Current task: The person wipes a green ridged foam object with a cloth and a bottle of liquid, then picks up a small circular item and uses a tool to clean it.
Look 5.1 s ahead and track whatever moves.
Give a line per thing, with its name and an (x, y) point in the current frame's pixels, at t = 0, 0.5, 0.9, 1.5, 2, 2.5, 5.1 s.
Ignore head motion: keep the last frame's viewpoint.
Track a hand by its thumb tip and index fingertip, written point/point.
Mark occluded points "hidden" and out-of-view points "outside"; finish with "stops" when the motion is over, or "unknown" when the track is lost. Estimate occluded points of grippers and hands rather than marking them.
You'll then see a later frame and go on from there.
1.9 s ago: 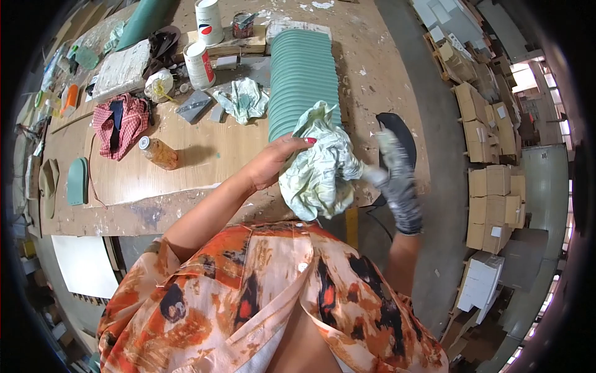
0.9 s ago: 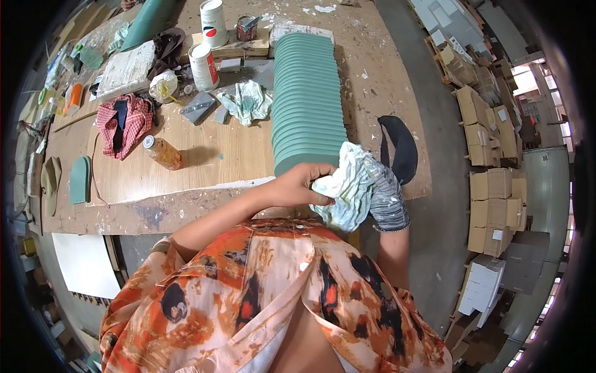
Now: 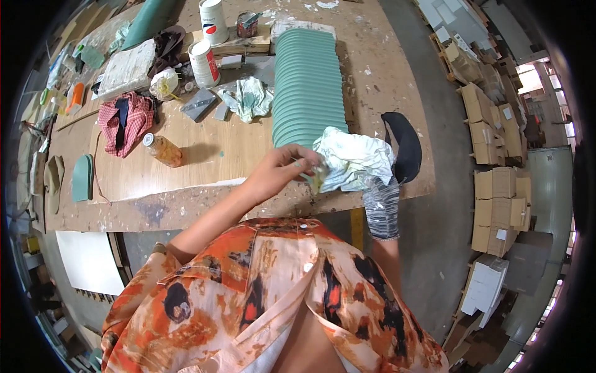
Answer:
pale green-stained wiping cloth: (352, 160) (333, 167) (332, 157) (337, 179) (347, 169) (339, 132) (314, 138)
small bottle of amber liquid: (165, 151) (165, 151) (165, 151) (165, 151) (165, 151) (165, 151) (286, 148)
left hand: (307, 164)/(307, 150) (318, 186)/(322, 140) (325, 184)/(321, 122) (320, 171)/(335, 159) (317, 163)/(321, 152) (244, 111)/(289, 117) (284, 167)/(278, 138)
right hand: (361, 179)/(362, 169) (329, 197)/(328, 185) (327, 190)/(340, 166) (352, 188)/(352, 176) (362, 177)/(356, 164) (330, 144)/(344, 123) (304, 151)/(305, 146)

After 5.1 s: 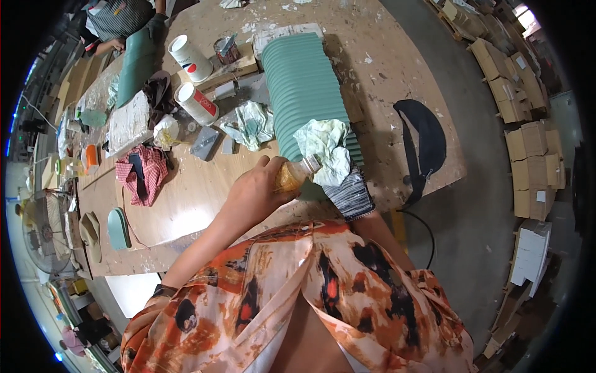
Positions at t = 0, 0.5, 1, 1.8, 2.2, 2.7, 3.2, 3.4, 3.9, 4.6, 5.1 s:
pale green-stained wiping cloth: (324, 149) (317, 140) (337, 139) (330, 132) (311, 141) (286, 152) (377, 108) (323, 106) (292, 115) (294, 88) (274, 100)
small bottle of amber liquid: (292, 174) (281, 169) (219, 163) (202, 183) stops
left hand: (293, 195)/(282, 166) (286, 187)/(275, 156) (233, 172)/(211, 156) (317, 186)/(276, 150) (320, 189)/(281, 150) (318, 196)/(292, 155) (318, 188)/(277, 147) (317, 187)/(276, 145) (318, 190)/(278, 148) stops
right hand: (317, 165)/(318, 159) (298, 148)/(294, 141) (337, 134)/(325, 123) (330, 149)/(322, 129) (319, 155)/(312, 133) (297, 166)/(287, 145) (366, 115)/(356, 103) (316, 123)/(317, 104) (305, 127)/(296, 111) (294, 101)/(290, 81) (280, 106)/(272, 92)

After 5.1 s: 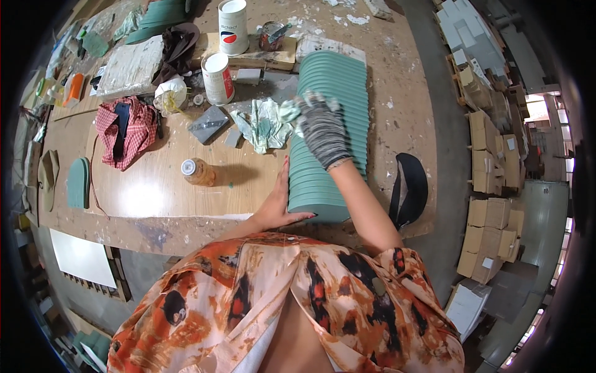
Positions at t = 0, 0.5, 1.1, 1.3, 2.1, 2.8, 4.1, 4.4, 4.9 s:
pale green-stained wiping cloth: (300, 109) (352, 107) (298, 111) (289, 125) (347, 79) (338, 66) (344, 61) (388, 83) (367, 73)
right hand: (304, 118)/(301, 100) (373, 115)/(364, 97) (287, 124)/(287, 116) (279, 142)/(281, 140) (337, 88)/(349, 74) (341, 76)/(338, 62) (337, 67)/(343, 55) (390, 77)/(387, 71) (364, 65)/(361, 67)

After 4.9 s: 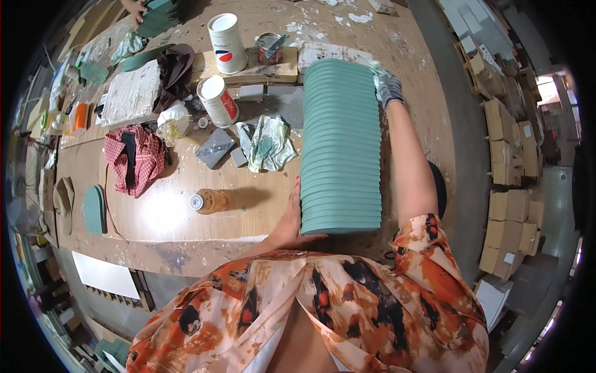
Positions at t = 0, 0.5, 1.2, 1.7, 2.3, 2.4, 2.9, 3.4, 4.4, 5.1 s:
pale green-stained wiping cloth: (379, 75) (339, 62) (364, 110) (378, 166) (364, 192) (364, 194) (365, 213) (360, 210) (358, 204) (358, 204)
bunch of green arch-shaped panels: (340, 217) (340, 217) (340, 217) (339, 211) (346, 222) (346, 221) (340, 234) (344, 218) (348, 219) (324, 220)
left hand: (325, 236)/(298, 182) (330, 238)/(304, 180) (320, 230)/(295, 178) (312, 226)/(293, 175) (330, 219)/(343, 172) (328, 220)/(339, 176) (312, 243)/(331, 210) (322, 231)/(333, 194) (326, 230)/(329, 197) (303, 236)/(297, 199)
right hand: (375, 67)/(372, 69) (332, 78)/(338, 62) (368, 115)/(373, 101) (380, 186)/(380, 170) (365, 202)/(365, 192) (366, 203)/(365, 194) (371, 226)/(369, 217) (359, 225)/(357, 215) (354, 209)/(359, 200) (363, 212)/(363, 201)

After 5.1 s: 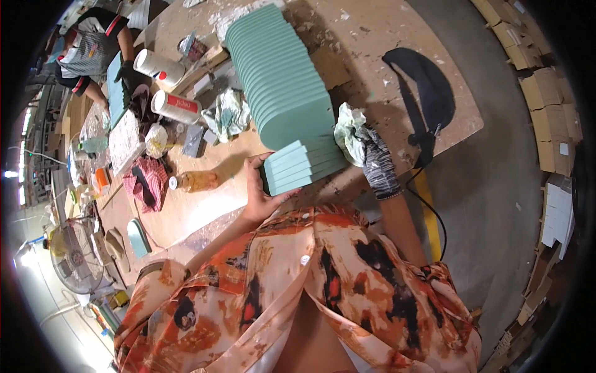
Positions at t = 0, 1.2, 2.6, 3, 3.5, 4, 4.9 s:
pale green-stained wiping cloth: (351, 133) (379, 101) (343, 54) (323, 54) (321, 42) (330, 63) (368, 127)
bunch of green arch-shaped panels: (301, 164) (300, 163) hidden hidden (326, 140) (320, 145) (325, 158)
right hand: (361, 140)/(355, 127) (373, 110)/(376, 97) (332, 62)/(328, 50) (328, 55)/(328, 54) (327, 39)/(312, 32) (338, 71)/(332, 57) (386, 133)/(375, 122)

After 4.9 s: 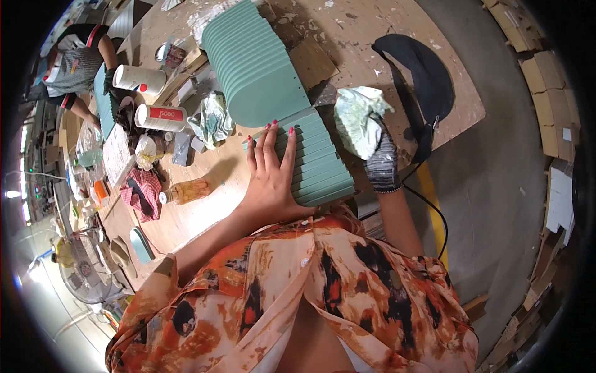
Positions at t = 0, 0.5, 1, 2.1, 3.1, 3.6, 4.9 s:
pale green-stained wiping cloth: (360, 119) (340, 125) (305, 109) (356, 127) (327, 93) hidden hidden
bunch of green arch-shaped panels: (310, 160) (308, 146) (300, 155) (311, 149) (304, 141) (290, 139) (298, 136)
small grey sanding block: (197, 145) (197, 145) (197, 145) (197, 145) (197, 145) (197, 145) (322, 83)
left hand: (316, 207)/(295, 129) (305, 191)/(294, 113) (306, 185)/(292, 119) (314, 190)/(300, 141) (312, 191)/(315, 135) (315, 177)/(306, 124) (309, 180)/(307, 126)
right hand: (380, 126)/(368, 114) (340, 152)/(343, 136) (319, 131)/(322, 100) (356, 131)/(359, 121) (332, 90)/(333, 75) (228, 85)/(220, 76) (333, 93)/(322, 73)

